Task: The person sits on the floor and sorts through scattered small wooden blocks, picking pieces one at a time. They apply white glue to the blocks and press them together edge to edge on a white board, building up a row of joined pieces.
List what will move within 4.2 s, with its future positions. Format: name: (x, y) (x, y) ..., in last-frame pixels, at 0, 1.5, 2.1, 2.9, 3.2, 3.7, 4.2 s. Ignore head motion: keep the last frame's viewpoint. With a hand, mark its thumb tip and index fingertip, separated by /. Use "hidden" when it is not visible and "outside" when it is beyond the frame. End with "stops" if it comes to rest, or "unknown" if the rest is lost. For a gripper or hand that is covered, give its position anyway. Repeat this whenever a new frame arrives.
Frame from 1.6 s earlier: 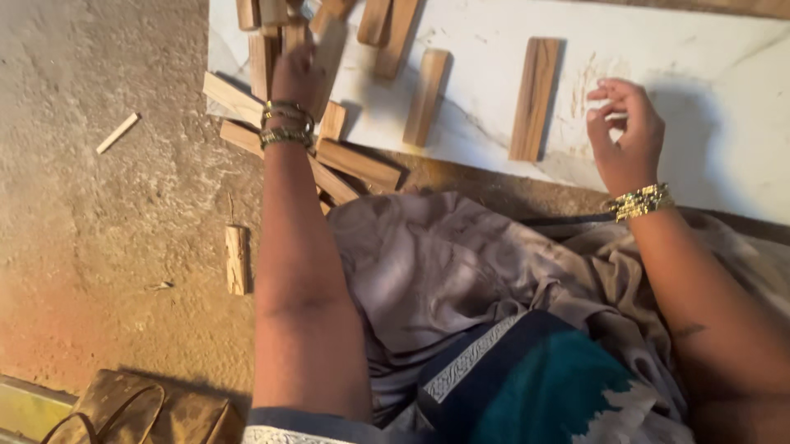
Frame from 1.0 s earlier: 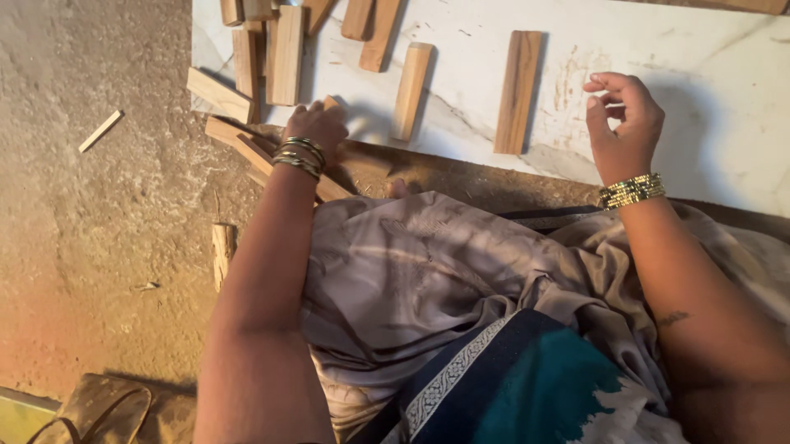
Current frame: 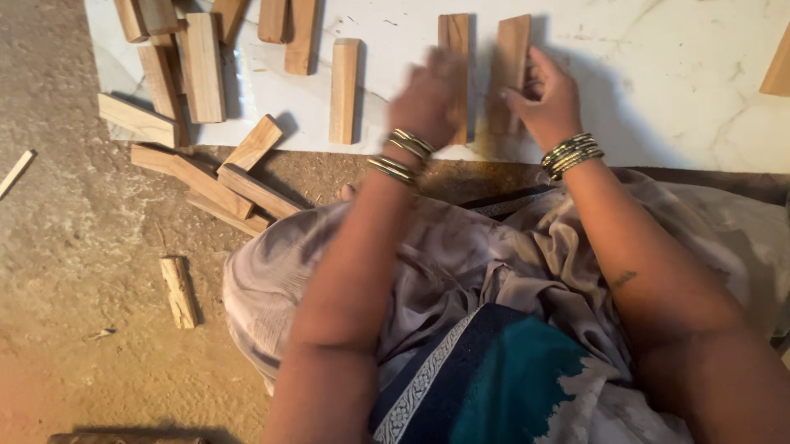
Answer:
pale wooden block: (205, 67) (205, 67) (220, 33) (474, 70) (481, 71) stops
dark-grained wooden block: (456, 76) (345, 44) (346, 20) stops
narrow light tan wooden block: (346, 90) (304, 103) stops
left hand: (453, 128)/(451, 53) (333, 87)/(332, 20) (258, 62)/(232, 49) (456, 145)/(461, 28) (465, 152)/(473, 27) (467, 150)/(473, 23) (472, 150)/(480, 27)
right hand: (504, 95)/(532, 48) (489, 106)/(516, 21) (495, 96)/(527, 20) (525, 85)/(536, 42) (521, 82)/(534, 42) (522, 84)/(531, 44) (513, 85)/(533, 33)

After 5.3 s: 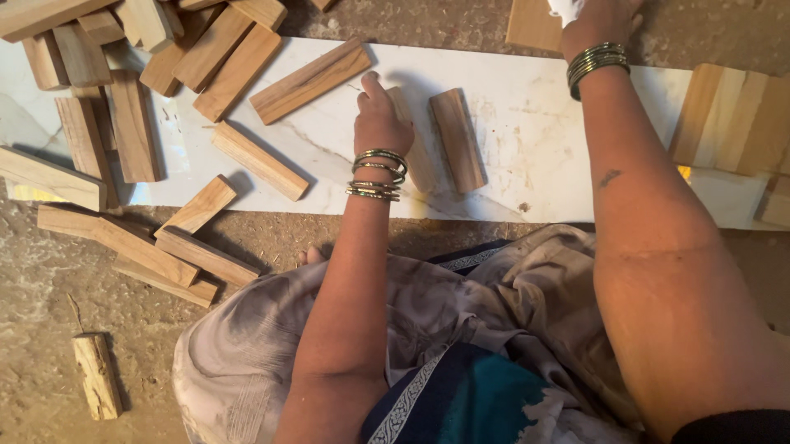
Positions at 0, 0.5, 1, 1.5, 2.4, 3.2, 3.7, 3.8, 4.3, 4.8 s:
pale wooden block: (412, 138) (412, 78) (479, 145) (508, 131) (504, 128) (505, 135) (503, 135) (511, 141) (534, 159) (509, 143)
left hand: (408, 122)/(376, 79) (394, 76)/(377, 66) (448, 176)/(450, 147) (470, 167)/(476, 133) (462, 173)/(469, 131) (458, 177)/(465, 141) (456, 174)/(462, 139) (461, 175)/(472, 144) (460, 197)/(500, 162) (454, 178)/(470, 146)

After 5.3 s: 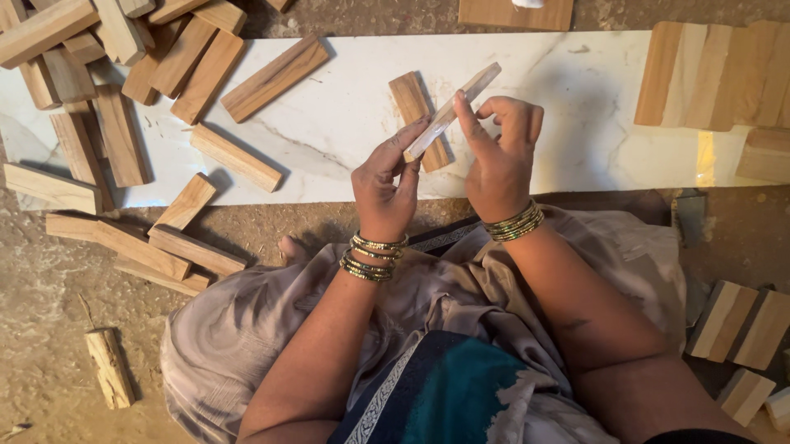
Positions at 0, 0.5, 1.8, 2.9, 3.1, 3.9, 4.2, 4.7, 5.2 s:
pale wooden block: (452, 112) (449, 110) (443, 112) (440, 109) (443, 113) (441, 112) (444, 114) (440, 113) (376, 137)
left hand: (415, 157)/(420, 120) (414, 155)/(418, 120) (414, 149)/(408, 124) (409, 144)/(406, 119) (411, 145)/(409, 118) (413, 143)/(411, 118) (417, 146)/(415, 120) (412, 143)/(405, 124) (349, 109)/(348, 96)
right hand: (486, 137)/(457, 95) (488, 138)/(457, 109) (519, 118)/(485, 69) (512, 131)/(477, 98) (493, 144)/(452, 109) (475, 152)/(437, 129) (457, 160)/(424, 127) (468, 160)/(438, 131) (506, 167)/(501, 116)

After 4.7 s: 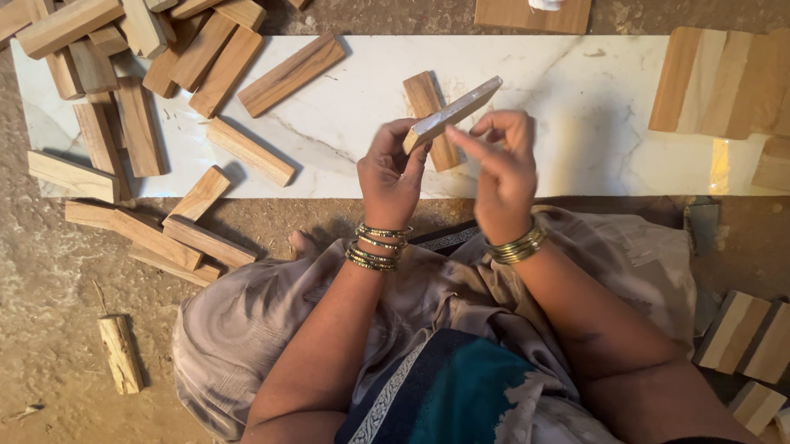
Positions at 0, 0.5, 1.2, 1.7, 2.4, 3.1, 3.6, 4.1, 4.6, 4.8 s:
pale wooden block: (453, 113) (389, 136) (399, 134) (402, 135) (408, 133) stops
left hand: (424, 142)/(418, 123) (362, 107)/(362, 95) (376, 106)/(366, 80) (402, 193)/(381, 89) (407, 197)/(384, 88) (409, 196)/(386, 87) (414, 190)/(394, 88) (416, 190)/(393, 86) (416, 190)/(397, 87) (418, 188)/(400, 82)
right hand: (480, 161)/(451, 131) (518, 168)/(515, 118) (468, 140)/(457, 96) (452, 136)/(455, 85) (448, 133)/(453, 86) (446, 136)/(451, 90) (447, 135)/(452, 86) (445, 135)/(456, 86) (445, 136)/(457, 86) (450, 129)/(462, 79)

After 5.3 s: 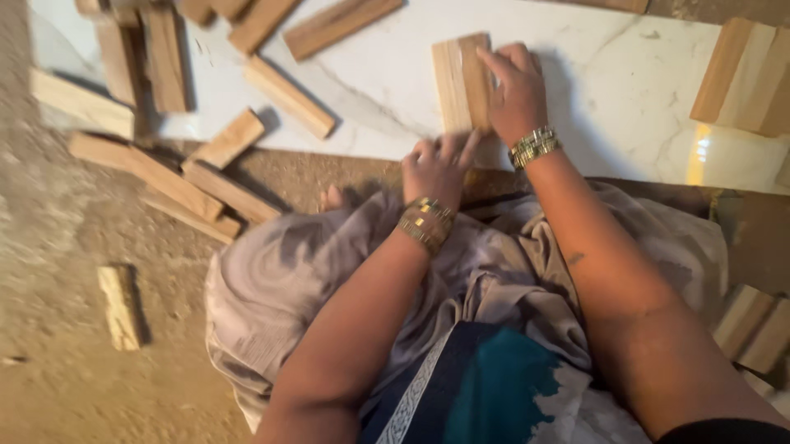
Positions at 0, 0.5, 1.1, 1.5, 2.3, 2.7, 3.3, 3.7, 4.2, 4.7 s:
left hand: (459, 169)/(477, 126) (471, 179)/(490, 130) (461, 184)/(482, 135) (461, 181)/(485, 132) (459, 186)/(474, 141) (459, 182)/(468, 147) (462, 185)/(456, 160) (464, 184)/(487, 129) (463, 188)/(477, 134) (464, 183)/(487, 129)
right hand: (505, 84)/(481, 50) (499, 71)/(473, 49) (495, 99)/(471, 83) (503, 101)/(473, 79) (495, 126)/(474, 112) (498, 112)/(487, 90) (488, 126)/(487, 112) (533, 131)/(489, 104) (511, 148)/(474, 121) (532, 144)/(514, 99)

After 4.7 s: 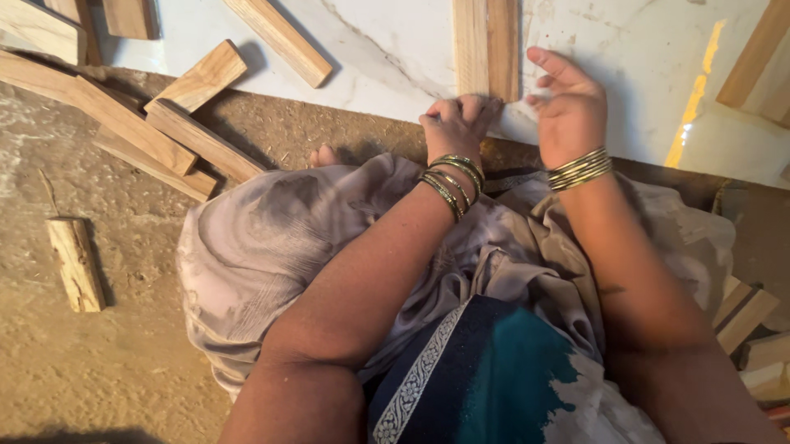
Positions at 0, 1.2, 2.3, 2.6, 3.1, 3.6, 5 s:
brown wooden block: (504, 43) (501, 44) (497, 47) (495, 49) (489, 55) (489, 57) (485, 47)
pale wooden block: (472, 41) (468, 51) (468, 51) (464, 57) (463, 61) (461, 63) (455, 56)
left hand: (462, 149)/(493, 90) (450, 193)/(440, 169) (401, 97)/(392, 75) (443, 129)/(429, 22) (453, 129)/(440, 7) (453, 127)/(440, 9) (432, 128)/(427, 7)
right hand: (541, 112)/(529, 59) (500, 148)/(485, 75) (458, 118)/(517, 37) (485, 90)/(541, 26) (505, 59)/(530, 10) (500, 60)/(519, 20) (455, 83)/(519, 15)

